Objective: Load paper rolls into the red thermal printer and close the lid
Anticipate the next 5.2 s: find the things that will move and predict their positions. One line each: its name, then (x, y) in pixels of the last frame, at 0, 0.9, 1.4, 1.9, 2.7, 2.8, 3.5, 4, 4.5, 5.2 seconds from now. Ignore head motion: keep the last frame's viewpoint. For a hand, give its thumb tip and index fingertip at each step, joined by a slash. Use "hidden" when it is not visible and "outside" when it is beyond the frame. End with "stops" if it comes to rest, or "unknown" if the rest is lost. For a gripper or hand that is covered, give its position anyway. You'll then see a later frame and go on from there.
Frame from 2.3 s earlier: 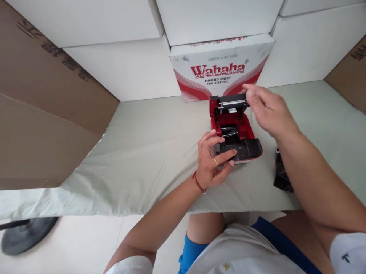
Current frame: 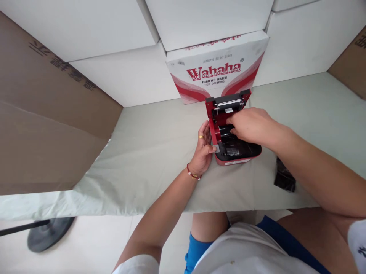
black roll with white core: (228, 132) (274, 151) (262, 164) stops
black roll with white core: (284, 172) (284, 172) (289, 155) (256, 144) (226, 133) (289, 159) stops
left hand: (217, 148)/(208, 121) (216, 147)/(209, 122) (216, 147)/(209, 122) (216, 145)/(210, 122) (231, 162)/(239, 150) (231, 161)/(239, 152) (231, 163)/(242, 156) (232, 161)/(243, 150) (210, 146)/(215, 126) (218, 146)/(205, 118)
right hand: (235, 129)/(231, 129) (269, 143)/(273, 142) (286, 152)/(281, 147) (256, 147)/(251, 135) (225, 130)/(219, 125) (236, 100)/(234, 107) (259, 136)/(242, 135) (257, 137)/(242, 135) (257, 138)/(244, 136) (255, 160)/(241, 160)

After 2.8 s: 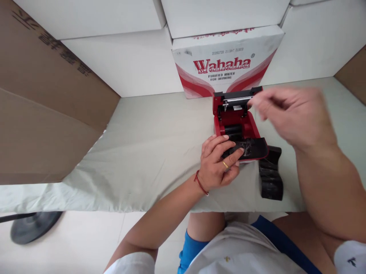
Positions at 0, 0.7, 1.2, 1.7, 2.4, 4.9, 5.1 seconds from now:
red and black thermal printer with hinged lid: (238, 128) (239, 133) (240, 133) (242, 135) (241, 134) (237, 130) (237, 130)
black roll with white core: (272, 164) (272, 164) (272, 164) (272, 164) (272, 164) hidden (264, 136)
left hand: (236, 162)/(245, 153) (235, 163)/(248, 157) (237, 161)/(249, 150) (217, 144)/(222, 123) (223, 145)/(211, 115) (219, 137)/(202, 147) (219, 136)/(204, 147)
right hand: (249, 97)/(244, 105) (268, 137)/(249, 135) (265, 138)/(250, 135) (265, 139)/(252, 136) (264, 162)/(248, 161) unknown

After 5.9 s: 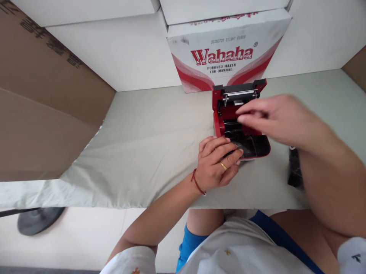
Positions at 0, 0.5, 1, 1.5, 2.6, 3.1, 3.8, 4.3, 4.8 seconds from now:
red and black thermal printer with hinged lid: (239, 123) (240, 129) (237, 130) (238, 131) (238, 123) (240, 124) stops
black roll with white core: (233, 129) (233, 129) hidden hidden (235, 125) (233, 126) (260, 169) stops
black roll with white core: (295, 164) (295, 164) (295, 164) (295, 164) (295, 164) (295, 164) (295, 164) (301, 158) (240, 126)
left hand: (237, 160)/(244, 154) (234, 160)/(242, 155) (228, 160)/(230, 136) (218, 141)/(215, 128) (221, 140)/(214, 109) (221, 141)/(216, 112) (221, 142)/(216, 113) (221, 142)/(216, 113) (220, 141)/(211, 114)
right hand: (236, 124)/(231, 120) (266, 93)/(248, 98) (268, 132)/(247, 129) (267, 138)/(250, 131) (242, 123)/(242, 131) (240, 128)/(237, 124) (282, 143)/(279, 138) (304, 157)/(303, 152) (245, 127)/(241, 119)

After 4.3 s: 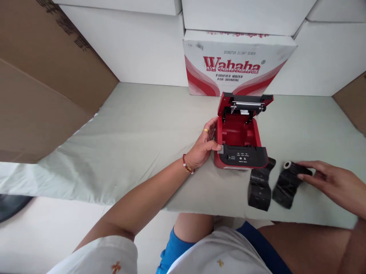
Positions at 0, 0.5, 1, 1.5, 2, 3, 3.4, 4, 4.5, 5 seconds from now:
black roll with white core: (295, 172) (245, 134) (237, 128) (234, 135) hidden hidden hidden (235, 137) (238, 130) (300, 167)
left hand: (222, 147)/(220, 118) (221, 146)/(215, 118) (234, 170)/(248, 156) (237, 173)/(253, 165) (238, 172)/(251, 170) (223, 151)/(218, 125) (224, 151)/(215, 113) (224, 149)/(219, 117) stops
right hand: (296, 172)/(296, 167) (248, 135)/(244, 127) (238, 129)/(232, 120) (281, 92)/(277, 81) (273, 143)/(257, 138) (264, 170)/(248, 145) (266, 173)/(247, 163) (245, 133)/(240, 137) (244, 134)/(240, 128) (299, 166)/(299, 163)

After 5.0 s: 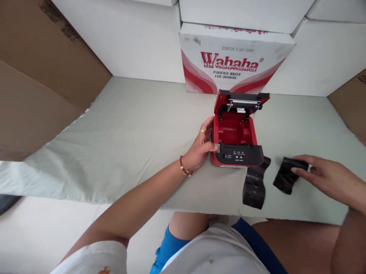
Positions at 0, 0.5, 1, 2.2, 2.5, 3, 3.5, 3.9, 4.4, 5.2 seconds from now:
red and black thermal printer with hinged lid: (238, 131) (238, 131) (235, 131) (237, 130) (237, 135) (238, 135) (238, 138) (235, 139) (237, 131) (237, 132)
black roll with white core: (256, 174) (258, 172) (262, 146) (232, 136) (232, 136) (232, 136) (232, 136) (232, 136) (231, 134) (280, 175)
black roll with white core: (293, 167) (288, 154) stops
left hand: (219, 147)/(217, 117) (220, 148)/(217, 117) (219, 147)/(216, 118) (227, 167)/(235, 159) (227, 167)/(235, 160) (209, 147)/(216, 126) (219, 148)/(209, 116) (219, 146)/(212, 112) (220, 146)/(215, 114) (218, 145)/(215, 115)
right hand: (293, 165)/(293, 162) (263, 161)/(258, 156) (254, 145)/(251, 134) (270, 91)/(265, 81) (268, 132)/(253, 127) (264, 146)/(249, 140) (261, 167)/(244, 153) (259, 170)/(240, 160) (238, 131)/(233, 130) (279, 179)/(275, 167)

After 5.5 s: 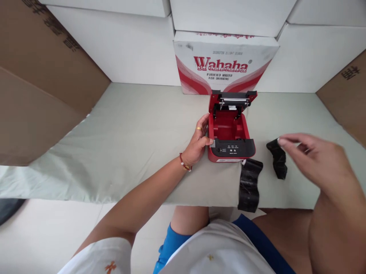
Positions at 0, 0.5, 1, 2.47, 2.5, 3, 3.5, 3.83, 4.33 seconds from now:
black roll with white core: (276, 149) (279, 155) (264, 153) hidden hidden hidden hidden hidden hidden
left hand: (213, 143)/(209, 115) (213, 141)/(209, 115) (213, 140)/(210, 115) (230, 163)/(239, 161) (230, 163)/(239, 162) (234, 163)/(247, 155) (235, 162)/(244, 157) (220, 159)/(230, 147) (210, 143)/(210, 130)
right hand: (274, 141)/(274, 140) (267, 149)/(273, 153) (270, 165)/(262, 154) (253, 109)/(241, 112) (253, 112)/(241, 114) (255, 134)/(239, 129) (243, 145)/(237, 134) (237, 150)/(235, 134) (238, 150)/(236, 135)

